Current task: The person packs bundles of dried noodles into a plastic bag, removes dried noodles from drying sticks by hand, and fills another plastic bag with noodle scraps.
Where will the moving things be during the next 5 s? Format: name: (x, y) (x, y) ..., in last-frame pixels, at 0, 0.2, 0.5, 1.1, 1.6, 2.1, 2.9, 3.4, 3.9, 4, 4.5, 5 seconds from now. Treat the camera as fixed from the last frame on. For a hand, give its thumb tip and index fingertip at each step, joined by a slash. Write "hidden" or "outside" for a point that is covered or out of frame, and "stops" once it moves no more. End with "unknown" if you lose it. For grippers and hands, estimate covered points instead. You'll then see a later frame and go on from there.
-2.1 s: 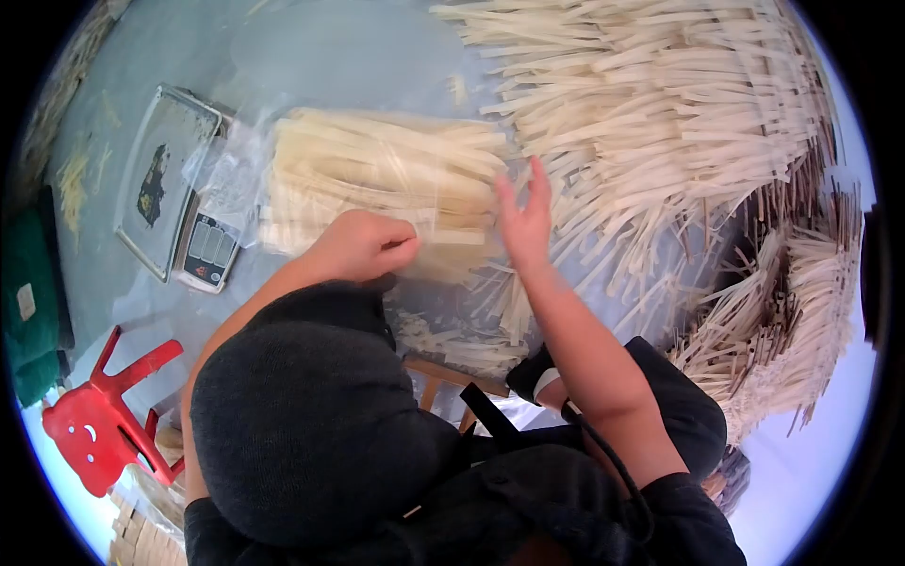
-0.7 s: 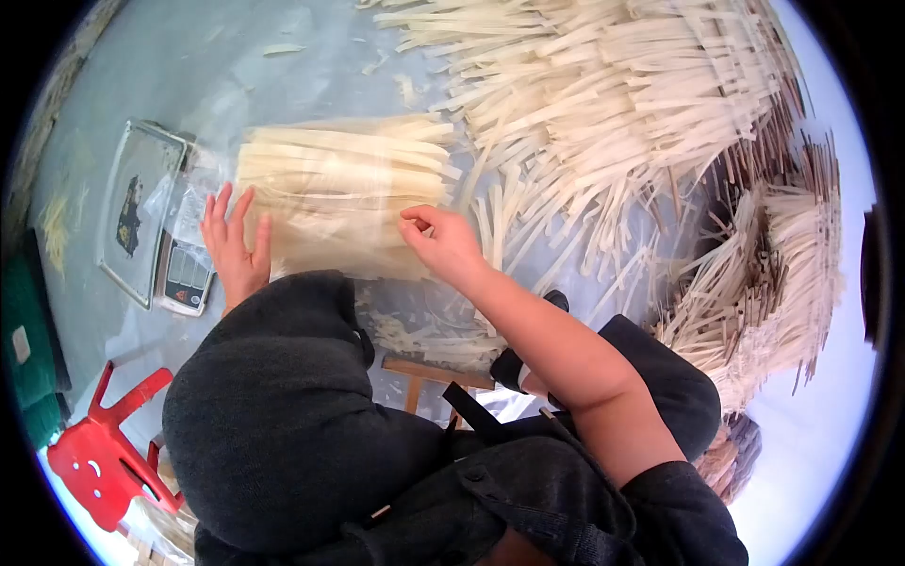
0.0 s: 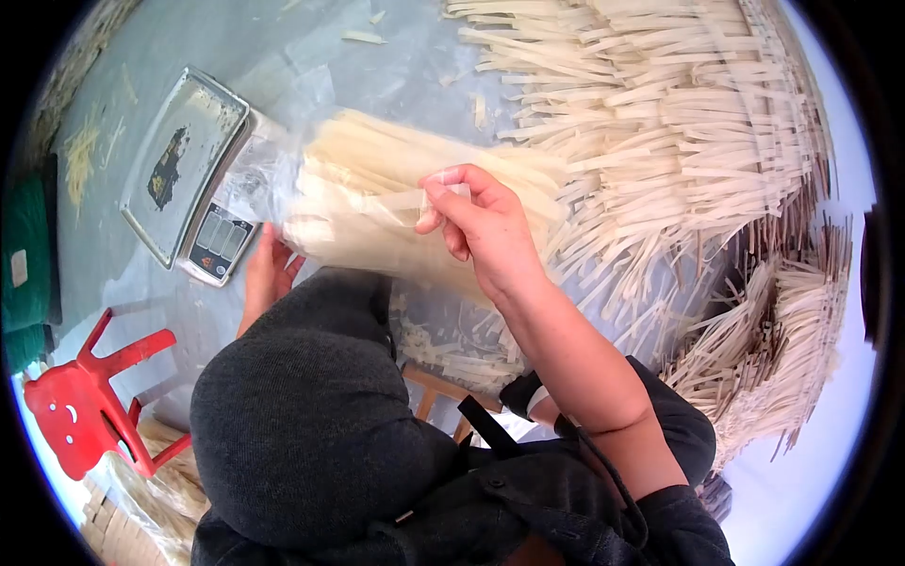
clear plastic bag of dried noodles: (403, 205) (405, 198) (385, 176) (265, 145) (174, 160) (185, 151) stops
small bunch of flat dried noodles: (502, 314) (502, 314) (502, 314) (502, 314) (502, 314) (502, 314) (525, 296) (520, 274) (433, 253) (417, 249) (273, 211) (151, 106)
left hand: (263, 223)/(289, 222) (268, 207)/(290, 201) (233, 187)/(247, 168) (275, 228)/(301, 173) (193, 204)/(191, 183) (306, 240)/(315, 231) (347, 250)/(355, 242) (391, 235)/(397, 226) (393, 168)/(416, 159) (378, 167)/(397, 146) (284, 159)/(261, 108) (166, 135)/(153, 132)
right hand: (432, 185)/(424, 187) (446, 178)/(435, 177) (483, 156)/(465, 135) (159, 49)/(157, 36) (107, 200)/(117, 158) (277, 159)/(281, 139) (533, 276)/(563, 280) (508, 279)/(511, 270) (427, 230)/(410, 254) (410, 216)/(398, 247) (297, 234)/(308, 212) (282, 109)/(261, 67)

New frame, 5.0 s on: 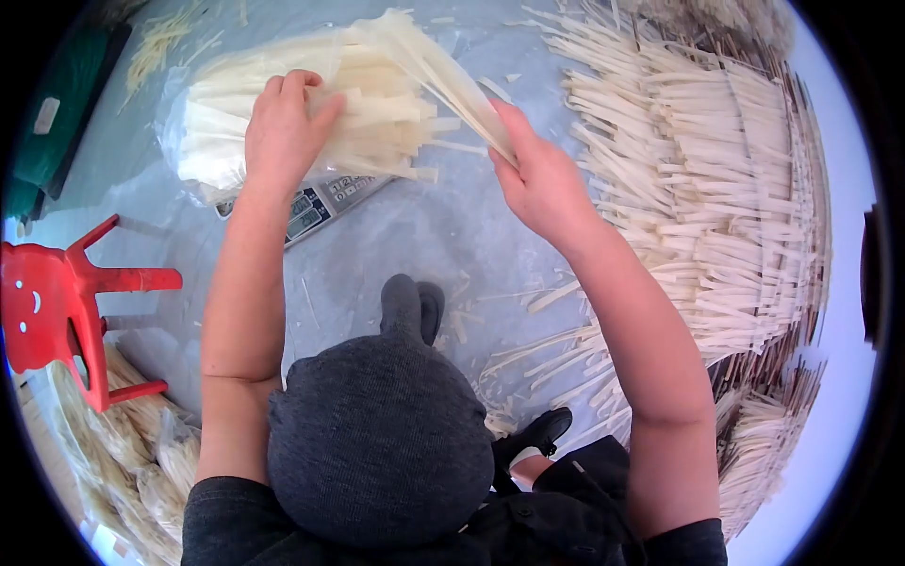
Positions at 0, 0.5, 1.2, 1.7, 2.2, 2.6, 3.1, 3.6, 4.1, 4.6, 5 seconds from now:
small bunch of flat dried noodles: (450, 81) (383, 92) hidden hidden hidden hidden hidden hidden hidden hidden hidden
wide dried noodle strip: hidden hidden (547, 294) (553, 294) (558, 293) (549, 269) (497, 309) (508, 295) (508, 163) (412, 100) hidden
thin dried noodle strip: hidden hidden hidden hidden (544, 348) (544, 348) (539, 350) (507, 286) (492, 167) (411, 103) hidden
left hand: (335, 89)/(314, 74) (307, 86)/(304, 80) (174, 127)/(141, 109) (251, 112)/(233, 79) (424, 201)/(448, 193) (472, 257)/(480, 256) (487, 283)/(483, 292) (502, 275)/(501, 270) (450, 129)/(455, 124) (314, 107)/(306, 83) (252, 131)/(216, 105)
right hand: (493, 154)/(491, 104) (391, 116)/(382, 80) (584, 125)/(592, 123) (518, 110)/(514, 107) (557, 262)/(571, 265) (523, 281)/(521, 281) (555, 334)/(555, 342) (494, 315)/(499, 311) (524, 239)/(516, 226) (447, 128)/(453, 116) (481, 94)/(488, 76)

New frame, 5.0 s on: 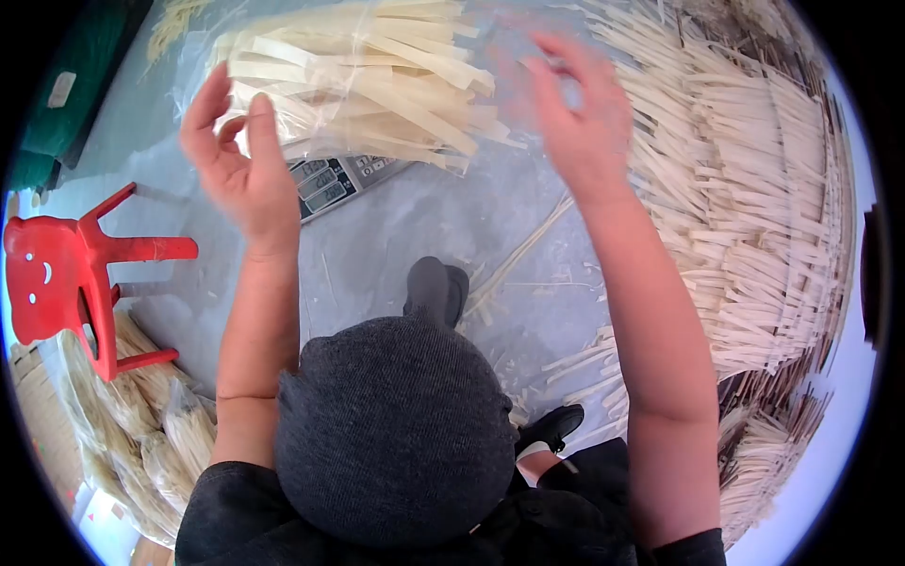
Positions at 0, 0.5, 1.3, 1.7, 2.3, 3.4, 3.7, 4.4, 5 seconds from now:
clear plastic bag of dried noodles: (339, 85) (339, 85) (338, 88) (336, 87) (345, 92) (697, 416) (599, 406) (611, 392) (603, 389)
thin dried noodle strip: (520, 250) (526, 249) (501, 103) hidden hidden hidden hidden hidden hidden
left hand: (270, 99)/(230, 70) (255, 104)/(222, 72) (333, 67)/(330, 56) (318, 56)/(299, 35) (372, 18)/outside (785, 519)/(815, 478) (618, 406)/(623, 356) (624, 393)/(611, 376) (629, 384)/(618, 369)
right hand: (531, 73)/(539, 54) (505, 261)/(522, 272) (559, 139)/(539, 113) (432, 47)/(423, 15) (636, 340)/(638, 325) (744, 432)/(738, 398) (672, 437)/(666, 404) (653, 404)/(638, 410) (634, 404)/(625, 402)

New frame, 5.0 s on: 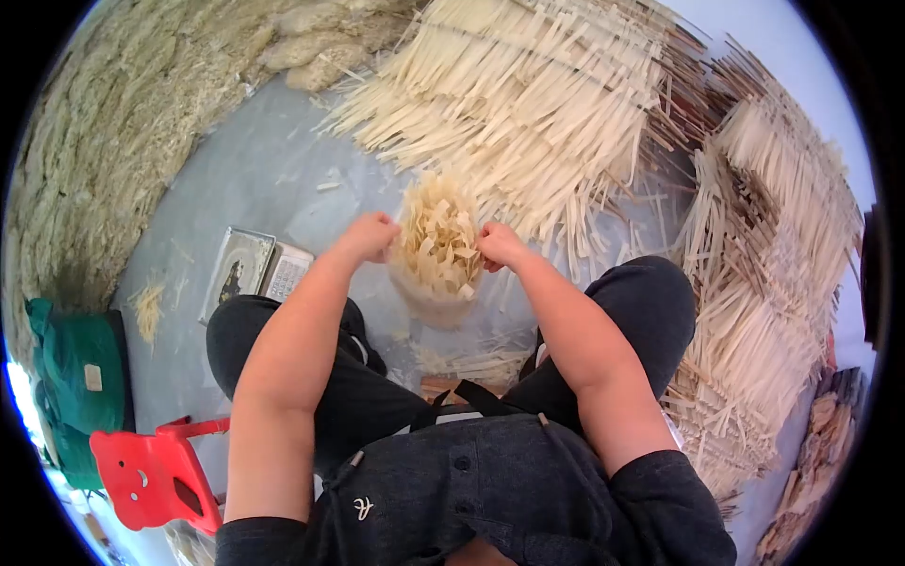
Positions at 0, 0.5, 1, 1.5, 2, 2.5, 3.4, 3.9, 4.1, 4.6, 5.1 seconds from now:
clear plastic bag of dried noodles: (438, 252) (434, 224) (418, 240) (423, 240) (420, 245) (414, 240) (407, 233) (407, 237) (412, 230) (414, 234) (418, 235)
left hand: (401, 227)/(394, 230) (346, 194)/(349, 204) (348, 202)/(346, 212) (356, 198)/(352, 211) (363, 232)/(350, 247) (358, 229)/(358, 248) (377, 254)/(369, 280) (375, 259)/(379, 279) (377, 253)/(378, 273) (382, 253)/(378, 278) (386, 255)/(375, 280)
right hand: (477, 236)/(480, 244) (504, 169)/(511, 183) (473, 186)/(484, 197) (478, 177)/(488, 189) (451, 199)/(460, 197) (399, 256)/(405, 231) (395, 254)/(399, 244) (409, 258)/(416, 255) (413, 260)/(419, 258) (424, 244)/(431, 244) (432, 261)/(435, 257)

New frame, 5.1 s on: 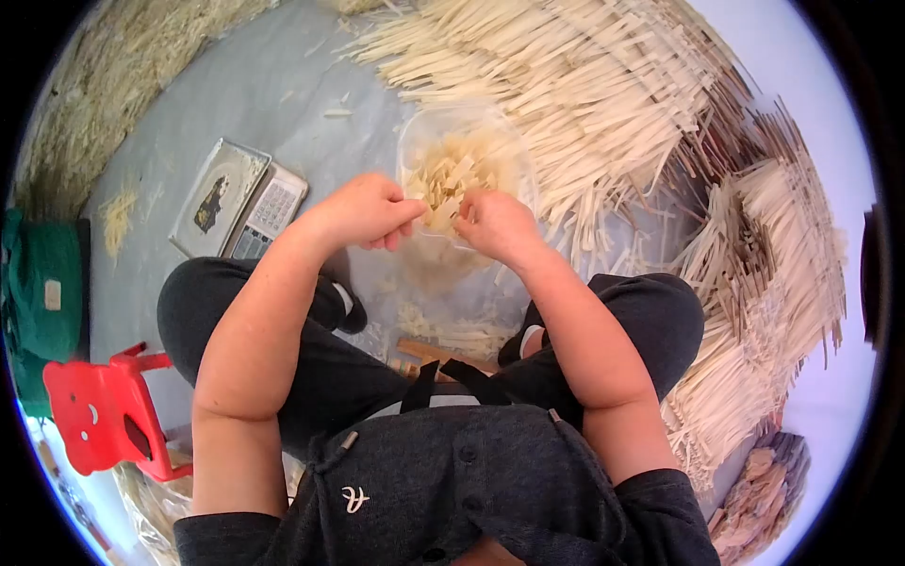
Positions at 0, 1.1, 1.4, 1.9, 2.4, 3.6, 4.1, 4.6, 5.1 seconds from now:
clear plastic bag of dried noodles: (455, 191) (476, 210) (474, 204) (459, 207) (457, 217) (447, 221) (453, 211) (454, 198) (444, 201)
left hand: (425, 207)/(403, 233) (456, 177)/(442, 201) (457, 186)/(436, 207) (428, 98)/(425, 69) (421, 90)/(423, 88) (386, 139)/(389, 151) (469, 302)/(467, 287) (483, 286)/(492, 273) (472, 278)/(475, 271)
right hand: (464, 223)/(466, 219) (499, 155)/(506, 173) (503, 160)/(510, 172) (499, 293)/(506, 285) (531, 339)/(533, 333) (499, 325)/(514, 319) (486, 308)/(505, 295) (501, 307)/(506, 302) (504, 300)/(508, 298)

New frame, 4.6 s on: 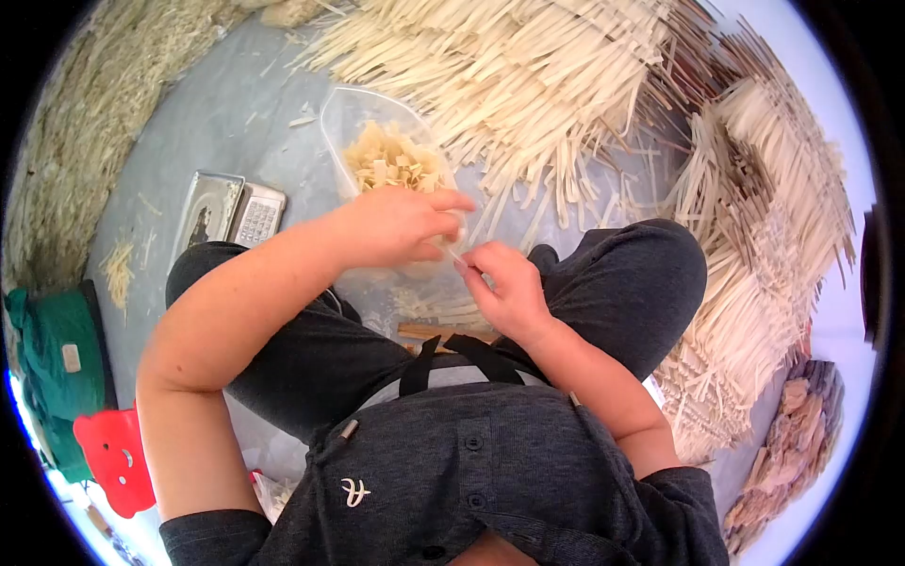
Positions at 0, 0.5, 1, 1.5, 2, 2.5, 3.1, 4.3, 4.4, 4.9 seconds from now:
clear plastic bag of dried noodles: (393, 170) (388, 175) (386, 176) (385, 173) (382, 173) (388, 182) (402, 203) (392, 193) stops
left hand: (439, 249)/(446, 234) (431, 244)/(433, 236) (429, 245)/(432, 233) (428, 243)/(431, 231) (447, 264)/(455, 257) (423, 230)/(437, 229) (386, 176)/(399, 168) (430, 234)/(431, 223) (429, 232)/(429, 223) (420, 227)/(419, 217)
right hand: (466, 268)/(470, 261) (469, 260)/(474, 257) (462, 255)/(468, 251) (459, 253)/(464, 249) (467, 273)/(473, 272) (475, 264)/(482, 264) (477, 267)/(484, 267) (473, 270)/(474, 263) (471, 270)/(473, 262) (456, 245)/(464, 234)

